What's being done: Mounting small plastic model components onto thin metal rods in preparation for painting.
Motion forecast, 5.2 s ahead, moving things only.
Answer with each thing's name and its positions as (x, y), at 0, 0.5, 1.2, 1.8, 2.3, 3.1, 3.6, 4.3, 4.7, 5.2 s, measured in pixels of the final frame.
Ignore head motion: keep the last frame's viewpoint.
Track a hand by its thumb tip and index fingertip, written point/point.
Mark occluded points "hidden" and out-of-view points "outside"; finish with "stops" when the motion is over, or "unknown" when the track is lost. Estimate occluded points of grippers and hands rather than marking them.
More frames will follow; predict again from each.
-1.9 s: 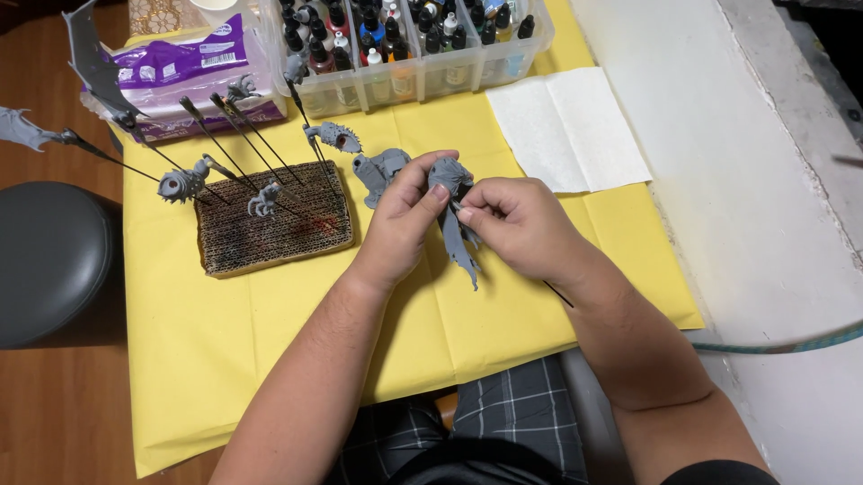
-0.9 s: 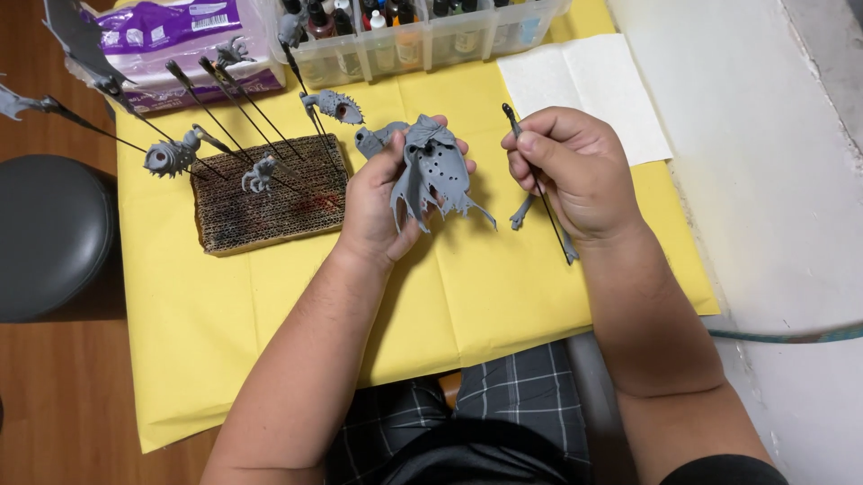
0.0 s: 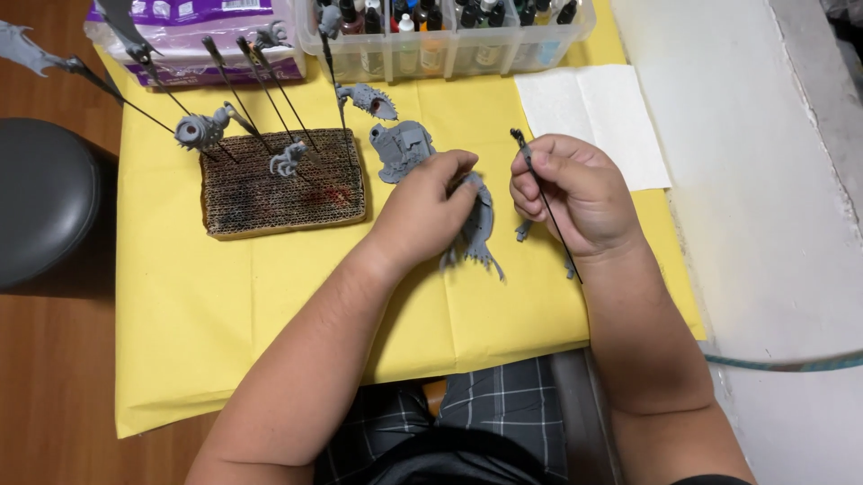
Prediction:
grey tattered cloak model piece: (475, 222) (465, 229) (473, 217) (480, 200) (485, 201) (491, 195) (482, 185) (475, 156) stops
thin black rod with alligator clip: (547, 205) (524, 225) (551, 194) (541, 196) (535, 195) (536, 193) (563, 177) (560, 195) stops
left hand: (471, 180)/(478, 157) (475, 165)/(480, 159) (459, 196)/(450, 170) (464, 193)/(472, 178) (468, 191)/(475, 180) (467, 184)/(475, 170) (453, 178)/(460, 135) (464, 181)/(453, 131) (463, 180)/(449, 134) (466, 178)/(456, 130)
right hand: (535, 157)/(513, 165) (494, 182)/(489, 190) (536, 146)/(522, 150) (523, 149)/(513, 152) (519, 147)/(508, 151) (519, 146)/(512, 146) (517, 161)/(520, 158) (508, 157)/(509, 169) (501, 158)/(503, 164) (498, 159)/(505, 160)

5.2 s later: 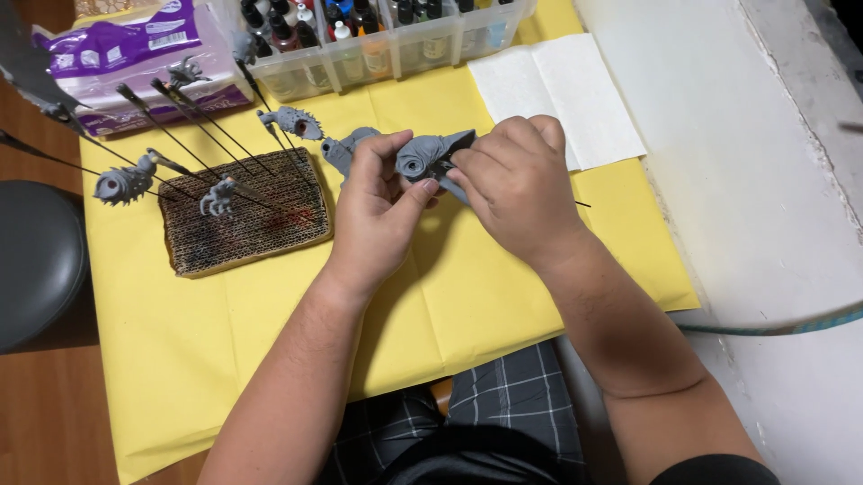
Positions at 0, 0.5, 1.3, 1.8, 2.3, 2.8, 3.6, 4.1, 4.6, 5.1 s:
grey tattered cloak model piece: (434, 156) (438, 153) (421, 161) (424, 161) (418, 139) (411, 132) (407, 119) (429, 137) (432, 130) (427, 137)
thin black rod with alligator clip: (515, 186) (511, 174) (485, 161) (484, 161) (528, 135) (540, 125) (524, 150) (492, 169) (499, 166) (505, 159)
left hand: (426, 184)/(408, 137) (437, 183)/(411, 134) (442, 182)/(403, 136) (446, 186)/(411, 134) (407, 152)/(389, 121) (389, 151)/(372, 107) (382, 153)/(395, 144) (441, 181)/(437, 148) (425, 169)/(433, 139) (436, 176)/(396, 135)
right hand: (450, 162)/(457, 162) (449, 159)/(455, 161) (446, 163)/(456, 166) (451, 162)/(460, 175) (514, 113)/(506, 121) (535, 110)/(515, 117) (527, 133)/(511, 136) (496, 152)/(479, 157) (506, 135)/(488, 138) (522, 121)/(500, 124)

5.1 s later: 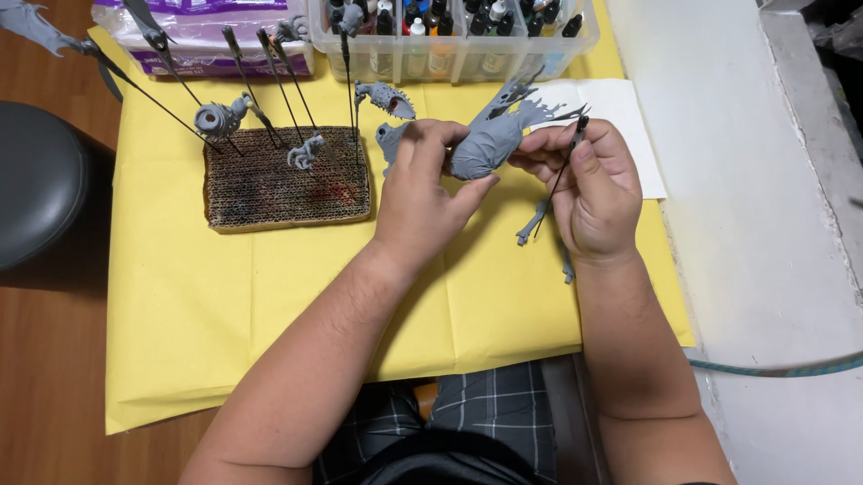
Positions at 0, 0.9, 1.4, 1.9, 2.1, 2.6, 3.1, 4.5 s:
grey tattered cloak model piece: (491, 139) (502, 131) (486, 137) (466, 138) (465, 133) (456, 124) (461, 117) (506, 134)
thin black rod with alligator clip: (561, 172) (551, 178) (535, 186) (533, 196) (529, 202) (524, 207) (528, 203) (570, 191)
left hand: (488, 177)/(462, 132) (497, 188)/(466, 140) (496, 177)/(473, 134) (442, 142)/(476, 150) (443, 146)/(469, 149) (452, 160)/(459, 129) (471, 170)/(467, 123) (486, 190)/(482, 125)
right hand: (585, 141)/(563, 140) (572, 146)/(556, 148) (542, 164)/(526, 169) (508, 176)/(506, 183) (504, 179)/(504, 189) (503, 181)/(503, 189) (506, 178)/(507, 186) (522, 165)/(515, 172)

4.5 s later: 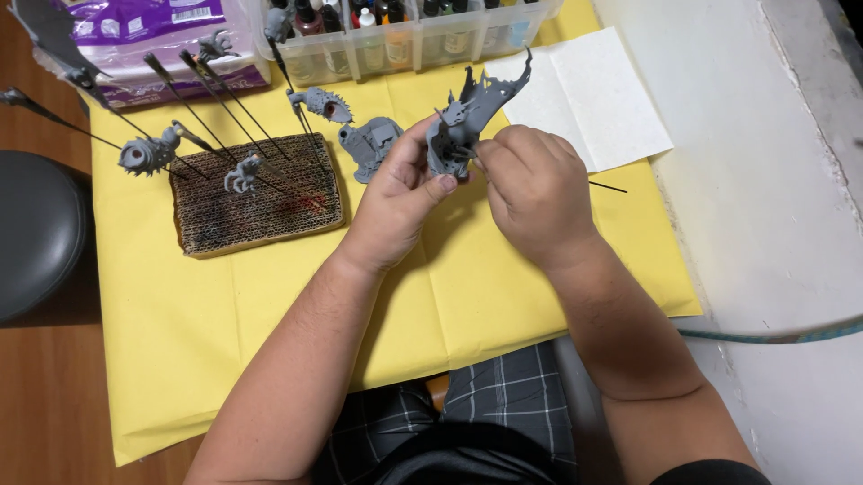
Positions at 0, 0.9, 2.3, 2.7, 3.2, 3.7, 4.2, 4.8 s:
grey tattered cloak model piece: (467, 119) (464, 122) (468, 123) (463, 131) (454, 149) (458, 168) (446, 139) (451, 129)
thin black rod with alligator clip: (539, 171) (547, 159) (542, 165) (542, 162) (536, 162) (546, 159) (553, 159) (540, 169)
left hand: (455, 179)/(441, 112) (453, 177)/(438, 111) (427, 148)/(426, 108) (441, 156)/(435, 122) (447, 178)/(447, 124) (456, 189)/(459, 136) (436, 173)/(434, 115) (437, 169)/(420, 111)

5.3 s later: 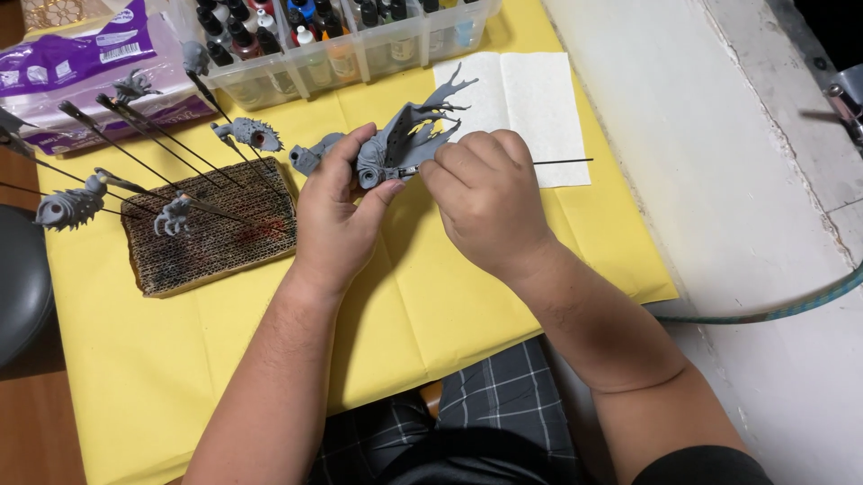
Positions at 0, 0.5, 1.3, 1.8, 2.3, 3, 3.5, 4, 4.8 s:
grey tattered cloak model piece: (403, 143) (405, 145) (382, 147) (387, 154) (390, 156) (354, 133) (463, 44) (478, 67) (366, 162)
thin black rod with alligator clip: (492, 167) (495, 169) (484, 167) (488, 174) (487, 178) (448, 166) (485, 140) (488, 124) (447, 172)
left hand: (395, 184)/(366, 126) (398, 184)/(368, 125) (399, 179)/(374, 124) (402, 181)/(376, 127) (404, 182)/(379, 127) (372, 167)/(332, 106) (399, 180)/(400, 150) (413, 188)/(421, 182) (360, 166)/(371, 127)
right hand: (433, 165)/(425, 173) (432, 169)/(427, 176) (417, 168)/(419, 165) (419, 172)/(423, 174) (418, 173)/(422, 175) (437, 155)/(429, 160) (494, 106)/(494, 106) (490, 111)/(493, 108) (430, 165)/(420, 166)

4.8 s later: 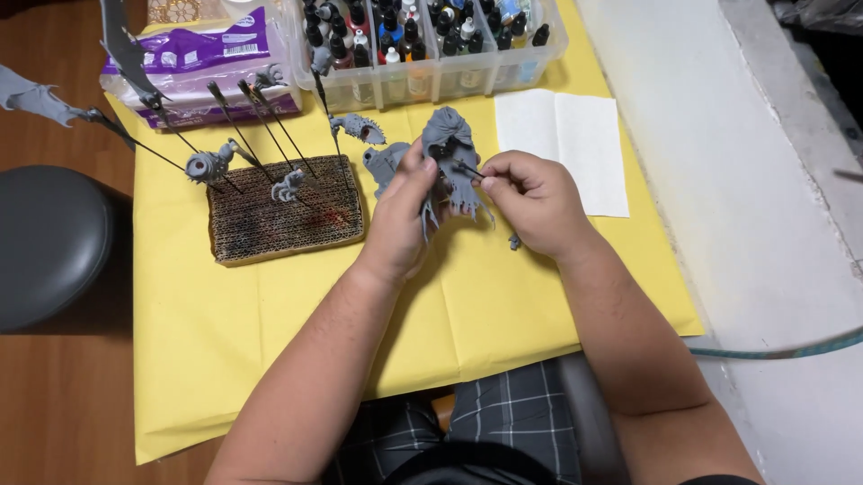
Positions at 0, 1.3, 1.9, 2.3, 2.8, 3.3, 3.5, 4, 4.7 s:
grey tattered cloak model piece: (450, 162) (467, 210) (469, 217) (469, 217) (469, 217) (459, 218) (462, 206) (451, 196) (449, 196)
thin black rod with alligator clip: (503, 186) (535, 175) (523, 193) (524, 192) (537, 174) (505, 199) (517, 181) (514, 175) (519, 181)
left hand: (429, 170)/(438, 139) (452, 193)/(440, 161) (456, 179)/(458, 165) (453, 175)/(457, 172) (437, 180)/(436, 175) (445, 205)/(434, 192) (452, 186)/(446, 170) (436, 167)/(473, 178) (434, 167)/(467, 171)
right hand: (488, 178)/(480, 178) (498, 166)/(488, 168) (486, 177)/(479, 182) (484, 180)/(475, 183) (503, 159)/(501, 149) (480, 206)/(477, 190) (495, 189)/(485, 174) (507, 159)/(497, 173) (492, 174)/(486, 166)

